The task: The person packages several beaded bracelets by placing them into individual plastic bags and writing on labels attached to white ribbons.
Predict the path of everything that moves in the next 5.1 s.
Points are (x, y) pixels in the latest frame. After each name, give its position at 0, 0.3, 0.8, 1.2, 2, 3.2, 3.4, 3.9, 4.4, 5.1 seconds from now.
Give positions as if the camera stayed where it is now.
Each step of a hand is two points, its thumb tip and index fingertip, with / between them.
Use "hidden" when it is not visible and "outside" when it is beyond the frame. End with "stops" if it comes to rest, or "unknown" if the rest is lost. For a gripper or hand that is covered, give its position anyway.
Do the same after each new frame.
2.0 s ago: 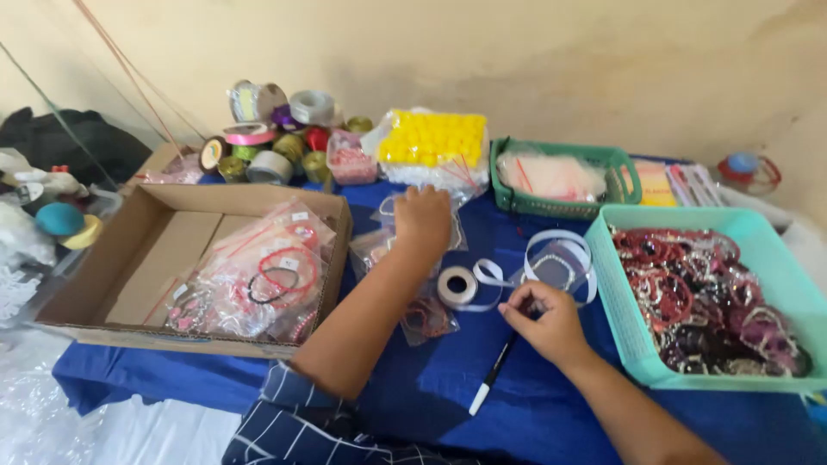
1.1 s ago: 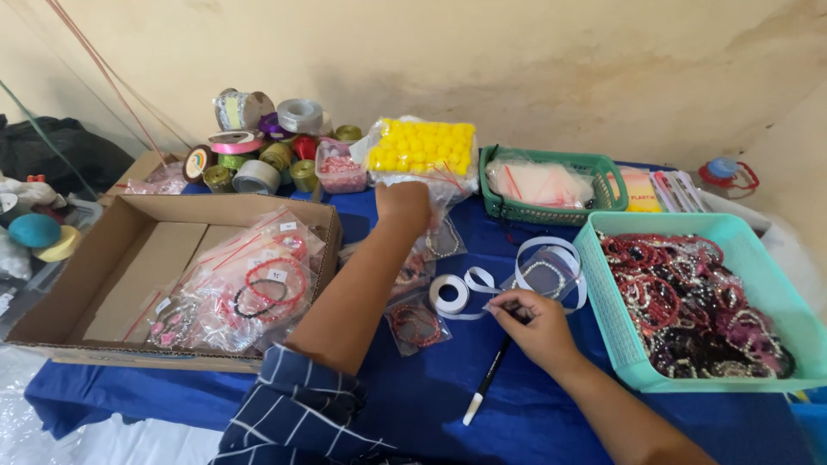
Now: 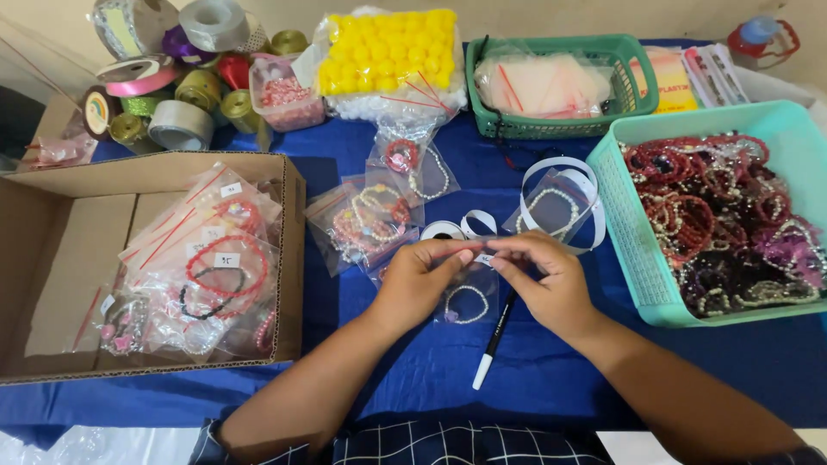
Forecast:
black marker with white cap: (495, 340) (495, 340) (495, 340) (495, 340) (495, 340) (500, 350) (492, 345) (580, 290) (535, 278) (560, 283)
bagged white bead bracelet with purple charm: (467, 287) (466, 290) (465, 285) (464, 274) (295, 200) (244, 220) stops
small white numbered sticker: (486, 258) (481, 260) (482, 258) (476, 251) hidden (239, 198) stops
left hand: (467, 256)/(481, 246) (477, 269)/(483, 242) (471, 265)/(473, 247) (464, 255)/(465, 237) (457, 261)/(458, 245) (458, 288)/(460, 270) (459, 281)/(458, 275) (480, 294)/(482, 282) (480, 283)/(479, 277) (483, 286)/(472, 283)
right hand: (494, 264)/(492, 244) (492, 267)/(505, 241) (497, 262)/(511, 225) (493, 271)/(499, 230) (325, 209)/(326, 172) (526, 331)/(501, 315) (524, 336)/(506, 324) (576, 278)/(535, 285) (509, 277)/(515, 255) (513, 283)/(514, 278)

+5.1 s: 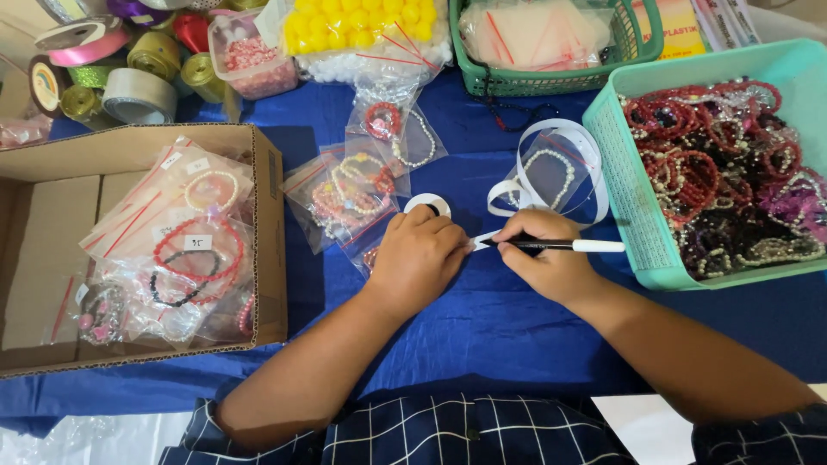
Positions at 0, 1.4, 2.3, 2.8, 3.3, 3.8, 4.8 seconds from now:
black marker with white cap: (550, 244) (550, 241) (489, 309) stops
small white numbered sticker: (481, 242) (481, 242) (481, 242) (475, 244) (477, 239) (487, 233) (503, 246)
left hand: (470, 251)/(459, 248) (469, 253)/(459, 249) (457, 236)/(465, 221) (466, 243)/(477, 231) (469, 242)/(483, 224) (456, 234)/(474, 221) (390, 91)/(350, 70)
right hand: (502, 247)/(503, 241) (503, 245)/(505, 242) (485, 262)/(491, 252) (477, 254)/(488, 235) (485, 252)/(487, 236) (496, 241)/(502, 237) (503, 243)/(513, 238)

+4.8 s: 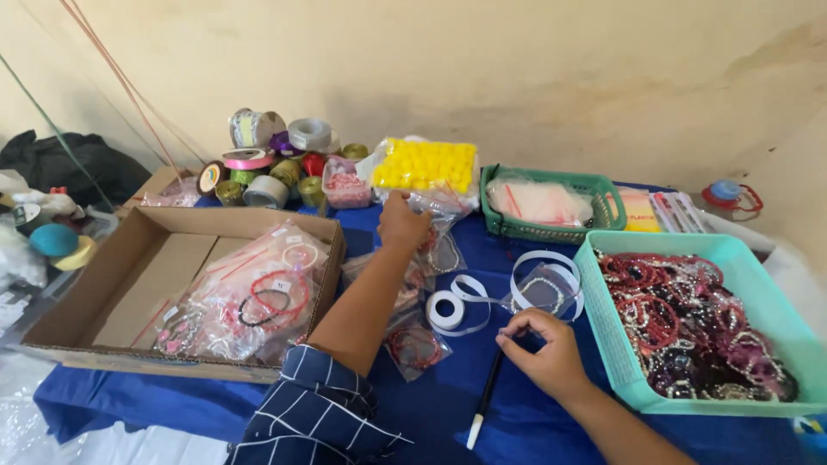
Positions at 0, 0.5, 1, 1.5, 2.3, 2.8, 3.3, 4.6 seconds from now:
roll of white label tape: (445, 309) (445, 309) (445, 309) (445, 309) (445, 309) (445, 309) hidden (475, 288)
bagged red bead bracelet with pink charm: (425, 235) (430, 238) (455, 231) (475, 299) (479, 312) (477, 320) (474, 317) (303, 256)
small white numbered sticker: (501, 335) (498, 330) (499, 316) (498, 309) (483, 310) (482, 314) (477, 309) (296, 237)
left hand: (431, 215)/(405, 197) (427, 212)/(415, 212) (442, 214)/(441, 213) (461, 297)/(476, 288) (473, 315)/(481, 292) (472, 317)/(475, 289) (466, 312)/(467, 284) (461, 324)/(475, 294)
right hand: (502, 337)/(511, 334) (497, 336)/(506, 333) (503, 325)/(505, 311) (504, 318)/(507, 312) (496, 314)/(513, 292) (498, 318)/(514, 288) (494, 328)/(510, 299) (338, 252)/(324, 234)

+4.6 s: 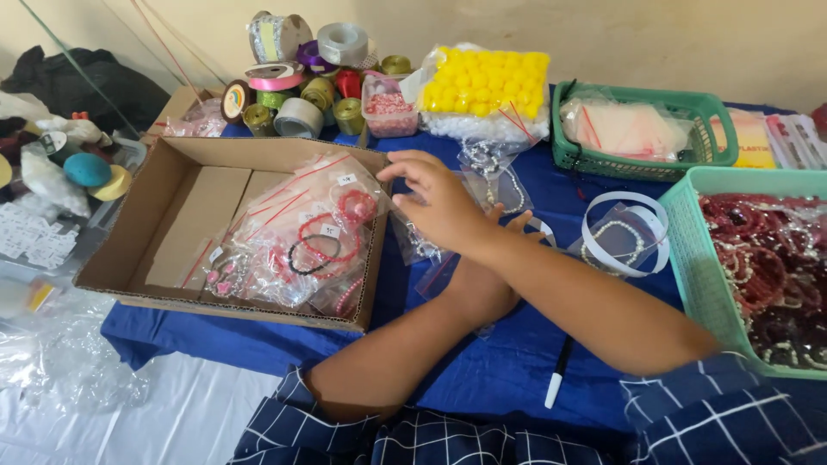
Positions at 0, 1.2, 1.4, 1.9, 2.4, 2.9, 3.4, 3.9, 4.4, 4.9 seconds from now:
black marker with white cap: (562, 362) (557, 344) (636, 319) (599, 277) (643, 290) (621, 297) (621, 294) (545, 341) stops
roll of white label tape: (539, 232) (521, 241) (518, 243) (515, 248) (513, 245) (515, 245) (515, 244) (518, 244) (522, 246) (525, 244)
left hand: (532, 279)/(552, 246) (533, 292)/(532, 275) (536, 288)/(536, 281) (549, 285)/(546, 279) (544, 286)/(546, 278) (546, 286)/(545, 279) (546, 285)/(547, 279) (549, 278)/(550, 267) (558, 281)/(563, 271) (558, 278)/(563, 271)
right hand: (398, 198)/(382, 176) (583, 342)/(571, 329) (588, 321)/(605, 310) (571, 292)/(580, 278) (608, 273)/(592, 267) (576, 288)/(582, 282) (578, 287)/(584, 281) (574, 332)/(564, 320) (555, 293)/(573, 282) (564, 291)/(568, 281)

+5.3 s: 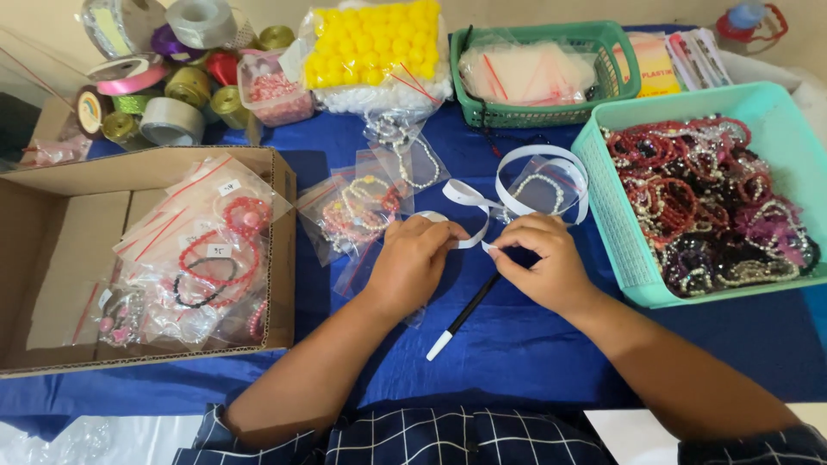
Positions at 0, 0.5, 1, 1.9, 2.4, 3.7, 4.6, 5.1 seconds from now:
bagged black and white bead bracelet: (392, 128) (392, 128) (404, 136) (425, 150) (450, 220) (473, 254) (412, 232) (195, 260)
small white numbered sticker: (487, 247) (506, 261) (506, 256) (501, 243) (499, 229) (479, 244) (407, 193) (162, 235)
left hand: (450, 243)/(462, 236) (462, 186)/(457, 164) (411, 112)/(383, 85) (415, 107)/(402, 111) (437, 192)/(443, 186) (468, 249)/(468, 219) (443, 224)/(443, 193) (445, 232)/(444, 208)
right hand: (493, 257)/(497, 249) (507, 261)/(518, 260) (497, 262)/(509, 253) (500, 249)/(503, 235) (503, 237)/(503, 227) (491, 248)/(507, 206) (430, 208)/(432, 193) (223, 229)/(194, 218)

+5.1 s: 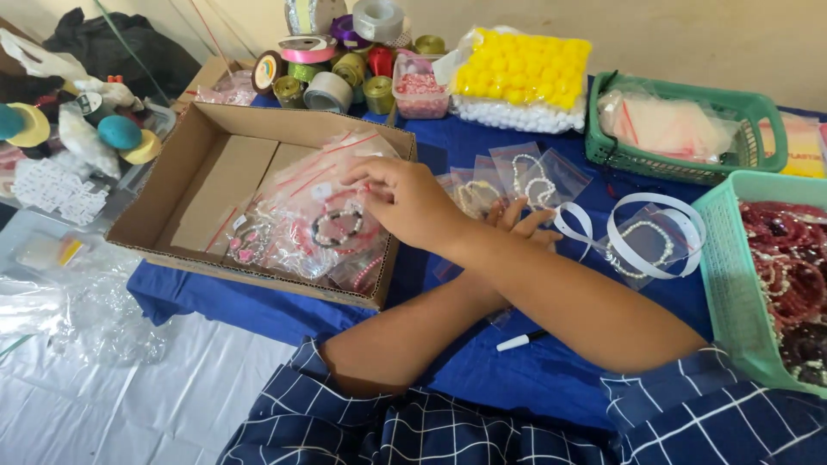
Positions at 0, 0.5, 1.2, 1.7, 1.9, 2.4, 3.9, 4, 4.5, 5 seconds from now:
black marker with white cap: (540, 335) (540, 335) (552, 333) (631, 306) (633, 310) (637, 302) (645, 316) (646, 321) (578, 354) (578, 354)
roll of white label tape: hidden (577, 222) (556, 247) (552, 236) (550, 239) hidden (498, 253) (497, 252) (499, 251) (506, 254)
small white numbered sticker: (322, 190) (332, 204) stops
left hand: (549, 258)/(554, 235) (553, 265)/(559, 237) (556, 293)/(562, 273) (574, 289)/(578, 282) (568, 287)/(572, 277) (567, 279)/(565, 245) (567, 284)/(559, 282) (568, 283)/(561, 280) (567, 275)/(564, 273) (561, 289)/(589, 284)
right hand: (365, 199)/(347, 182) (510, 254)/(506, 244) (597, 339)/(584, 316) (596, 293)/(609, 273) (598, 290)/(607, 280) (609, 286)/(614, 273) (604, 296)/(613, 293) (604, 302)/(615, 297) (600, 327)/(584, 308) (583, 297)/(595, 285)

